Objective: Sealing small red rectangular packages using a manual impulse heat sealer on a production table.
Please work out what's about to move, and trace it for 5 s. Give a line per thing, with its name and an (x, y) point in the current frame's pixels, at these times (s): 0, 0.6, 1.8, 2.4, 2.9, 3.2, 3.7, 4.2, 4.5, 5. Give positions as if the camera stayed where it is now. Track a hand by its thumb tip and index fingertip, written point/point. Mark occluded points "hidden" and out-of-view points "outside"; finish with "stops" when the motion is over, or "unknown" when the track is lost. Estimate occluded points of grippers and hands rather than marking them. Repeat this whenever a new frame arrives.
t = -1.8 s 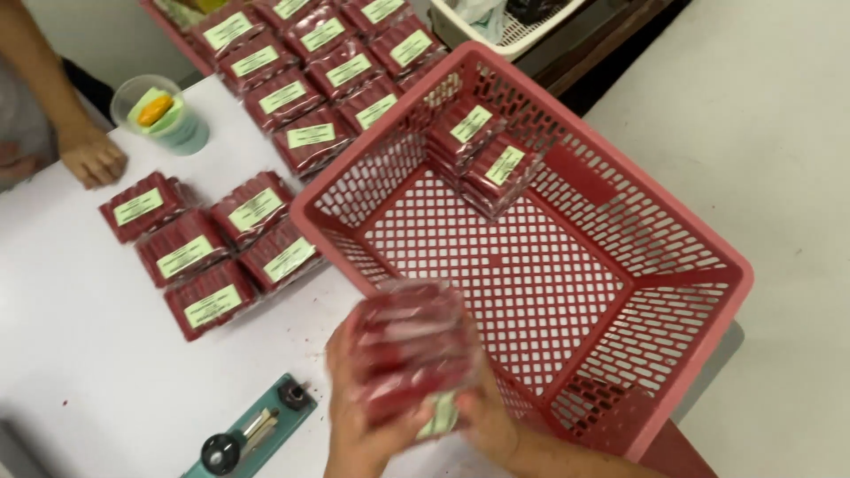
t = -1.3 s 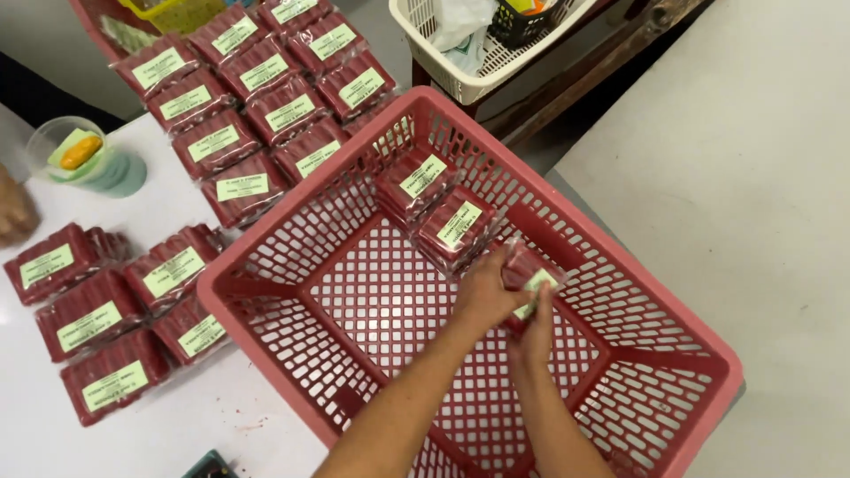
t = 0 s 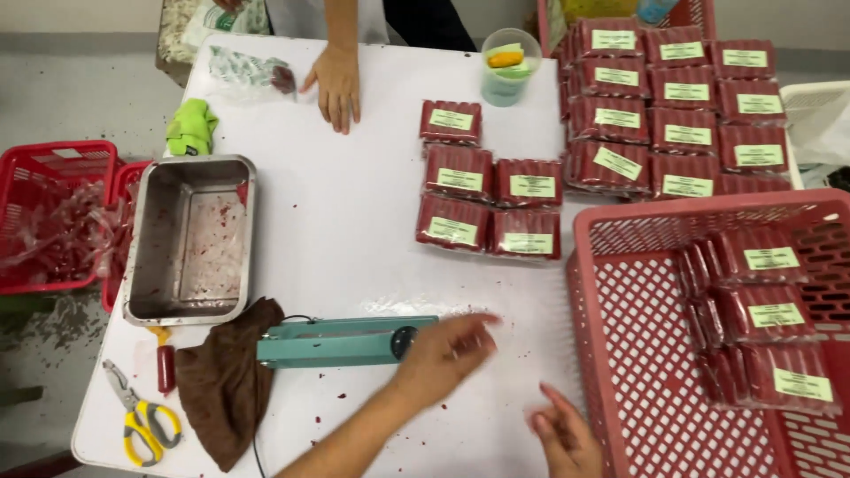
stack of red sausage packs: (453, 224) (446, 222) (437, 247) (502, 294) (495, 419) (497, 419) (491, 430) stops
red sausage pack with green label: hidden hidden hidden hidden hidden hidden (490, 430) (471, 441) outside (390, 467)
teal impulse heat sealer: (348, 343) (348, 343) (348, 343) (348, 343) (348, 343) (348, 343) (348, 343) (348, 343) (348, 343) (369, 344)
left hand: (486, 345)/(495, 321) (433, 177)/(398, 179) (428, 221)/(418, 222) (502, 295)/(499, 255) (488, 390)/(496, 391) (476, 392)/(488, 387) (379, 447)/(405, 401) (473, 410)/(482, 407) (417, 447)/(441, 434) (386, 454)/(396, 433)
right hand: (542, 420)/(545, 393) (472, 229)/(469, 246) (443, 225)/(450, 231) (509, 299)/(505, 274) (499, 401)/(509, 381) (503, 403)/(516, 379) (502, 407)/(539, 378) (495, 427)/(496, 395) (441, 450)/(452, 449) (395, 357)/(400, 331)

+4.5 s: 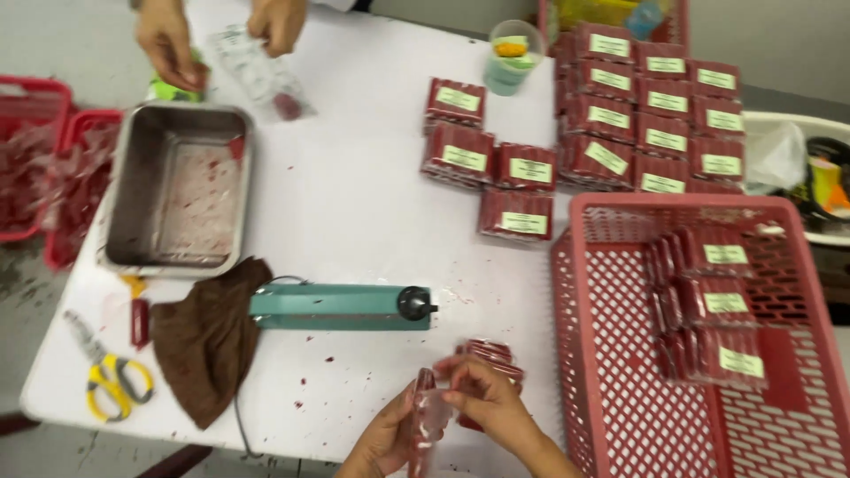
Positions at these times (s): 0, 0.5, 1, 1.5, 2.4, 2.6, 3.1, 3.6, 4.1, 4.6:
red sausage pack with green label: (425, 422) (387, 416) (353, 332) (345, 336) stops
left hand: (417, 395)/(436, 387) (385, 403)/(392, 386) (336, 340)/(330, 326) (329, 341)/(324, 329) (334, 341)/(334, 327) (336, 343)/(335, 328) (339, 345)/(336, 333) (337, 344)/(329, 331) (339, 346)/(331, 335) (337, 338)/(330, 326)
right hand: (445, 395)/(455, 393) (407, 306)/(410, 283) (380, 291)/(371, 282) (402, 282)/(391, 278) (408, 285)/(391, 283) (407, 285)/(392, 283) (409, 287)/(392, 284) (406, 285)/(395, 285) stops

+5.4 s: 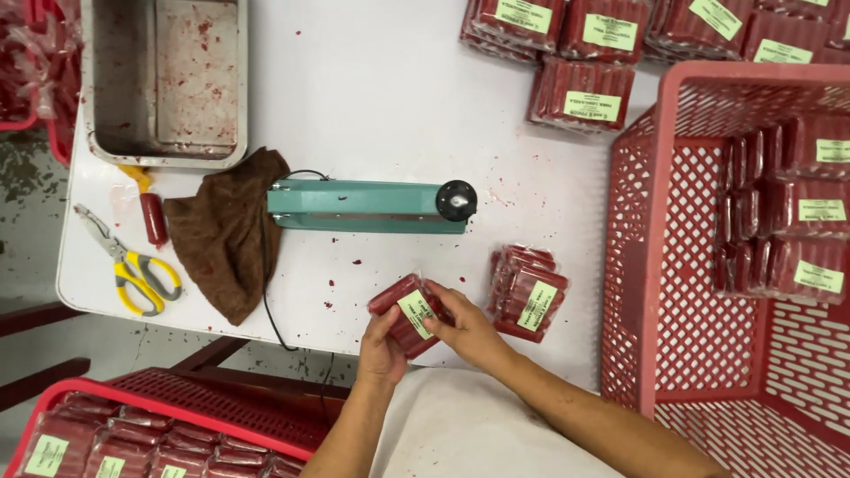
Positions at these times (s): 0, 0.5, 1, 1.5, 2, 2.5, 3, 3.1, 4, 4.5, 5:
red sausage pack with green label: (531, 303) (530, 301) (491, 325) (435, 334) (405, 268) (388, 250) (381, 244) (379, 241) (385, 250) (384, 247) (381, 242)
left hand: (397, 306)/(400, 290) (432, 309)/(409, 275) (505, 288)/(512, 289) (427, 309)/(438, 299) (394, 257)/(390, 244) (370, 260)/(363, 251) (364, 252)/(362, 240) (362, 249)/(361, 237) (371, 266)/(370, 255) (369, 263)/(367, 252) (373, 259)/(366, 246)
right hand: (423, 321)/(426, 282) (528, 328)/(540, 294) (525, 311)/(525, 279) (498, 301)/(501, 259) (418, 205)/(418, 182) (436, 185)/(426, 181) stops

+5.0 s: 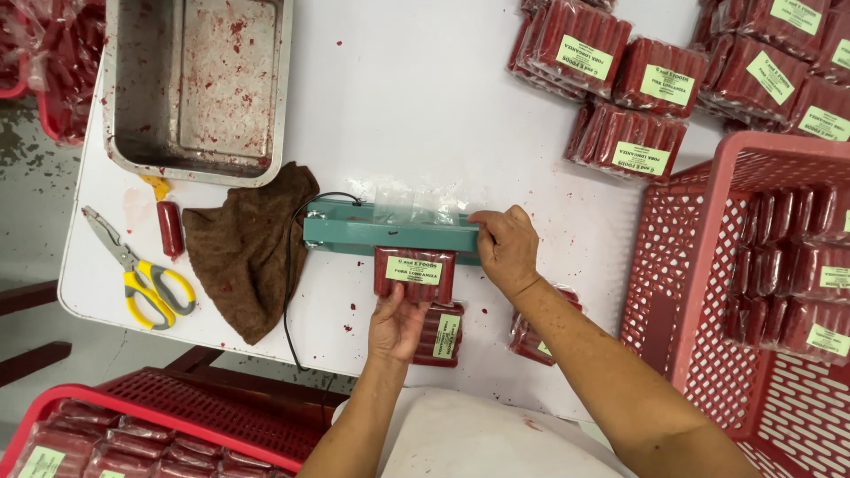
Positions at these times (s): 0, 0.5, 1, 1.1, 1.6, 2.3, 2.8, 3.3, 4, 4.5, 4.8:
red sausage pack with green label: (413, 274) (416, 327) (413, 367) (421, 361) (438, 338) stops
red sausage pack with green label: (541, 337) (541, 337) (541, 337) (541, 337) (555, 332) (515, 371) (511, 421) (432, 347) (413, 271) stops
left hand: (401, 288)/(393, 272) (399, 319)/(396, 294) (407, 350)/(403, 329) (421, 346)/(416, 329) (447, 330)/(418, 308) (522, 327)/(535, 338) (496, 408)/(504, 372) (432, 340)/(430, 314) (395, 284)/(392, 275) (390, 286)/(387, 274) (389, 286)/(386, 275)
right hand: (485, 227)/(472, 224) (472, 250)/(469, 223) (438, 406)/(440, 339) (455, 412)/(452, 356) (562, 355)/(595, 328) (548, 352)/(550, 336) (609, 361)/(590, 329) (530, 275)/(534, 243) (484, 223)/(478, 219) stops

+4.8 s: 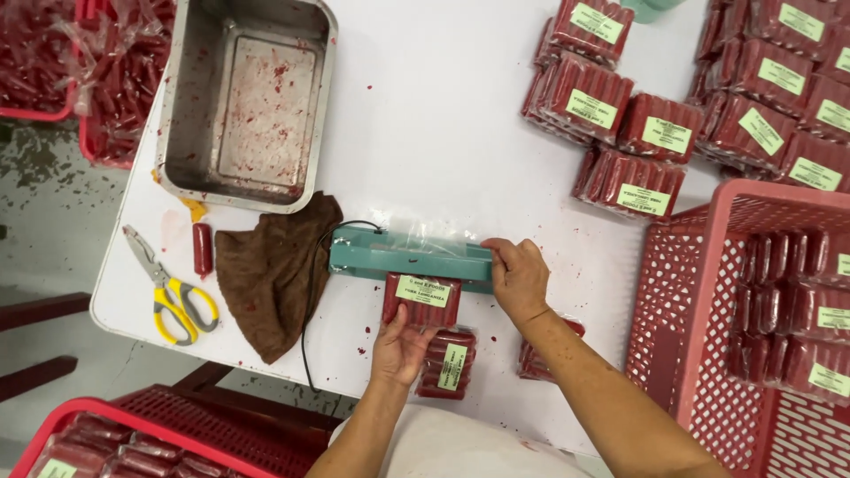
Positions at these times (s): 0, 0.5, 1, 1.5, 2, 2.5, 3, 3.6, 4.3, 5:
red sausage pack with green label: (421, 299) (422, 299) (421, 299) (420, 297) (442, 372) (447, 401) (468, 373) (459, 366) stops
red sausage pack with green label: (545, 357) (545, 357) (545, 357) (545, 357) (545, 357) (545, 357) (557, 349) (503, 393) (454, 325) (425, 300)
left hand: (403, 311)/(400, 300) (403, 311)/(400, 313) (401, 315)/(400, 307) (404, 311)/(400, 299) (421, 353)/(421, 333) (436, 384)/(432, 362) (467, 361)/(429, 332) (496, 360)/(519, 362) (446, 321)/(441, 304) (412, 311)/(403, 299)
right hand: (496, 254)/(487, 249) (500, 253)/(487, 248) (498, 252)/(486, 251) (496, 251)/(487, 251) (491, 300)/(488, 268) (470, 437)/(465, 377) (553, 353)/(597, 330) (527, 369)/(522, 347) (488, 277)/(488, 264) (501, 252)/(491, 247)

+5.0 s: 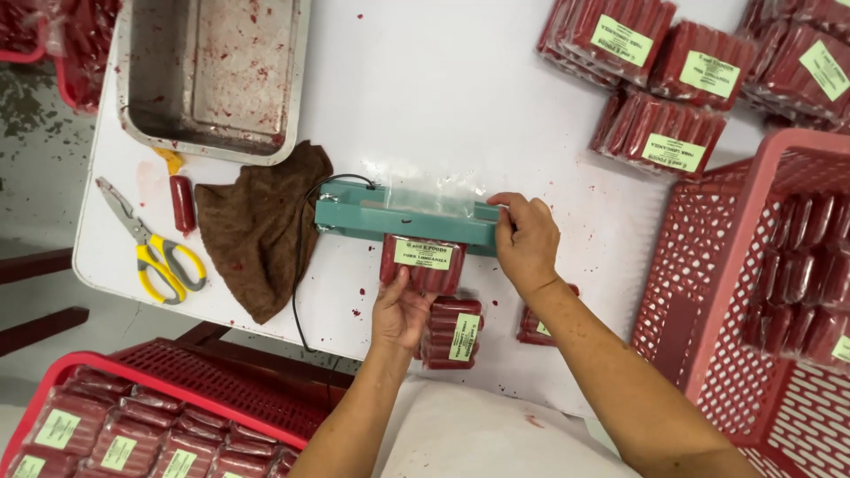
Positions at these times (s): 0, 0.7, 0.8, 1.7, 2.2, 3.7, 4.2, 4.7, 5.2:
red sausage pack with green label: (422, 263) (421, 264) (420, 265) (419, 264) (420, 261) (451, 409) (446, 415) (434, 389) (419, 400)
teal impulse heat sealer: (409, 219) (409, 219) (408, 219) (408, 218) (408, 217) (427, 240) stops
left hand: (408, 275)/(398, 262) (407, 276)/(400, 262) (407, 275)/(399, 261) (411, 274)/(404, 256) (412, 270)/(403, 254) (432, 421)/(427, 382) (431, 431)/(426, 389) (426, 420)/(426, 368) (422, 392)/(412, 366)
right hand: (504, 214)/(493, 207) (504, 213)/(493, 207) (504, 214)/(493, 208) (503, 212)/(493, 209) (503, 210)/(492, 208) (542, 436)/(551, 415) (527, 406)/(531, 406) (596, 401)/(599, 380) (488, 446)/(459, 373)

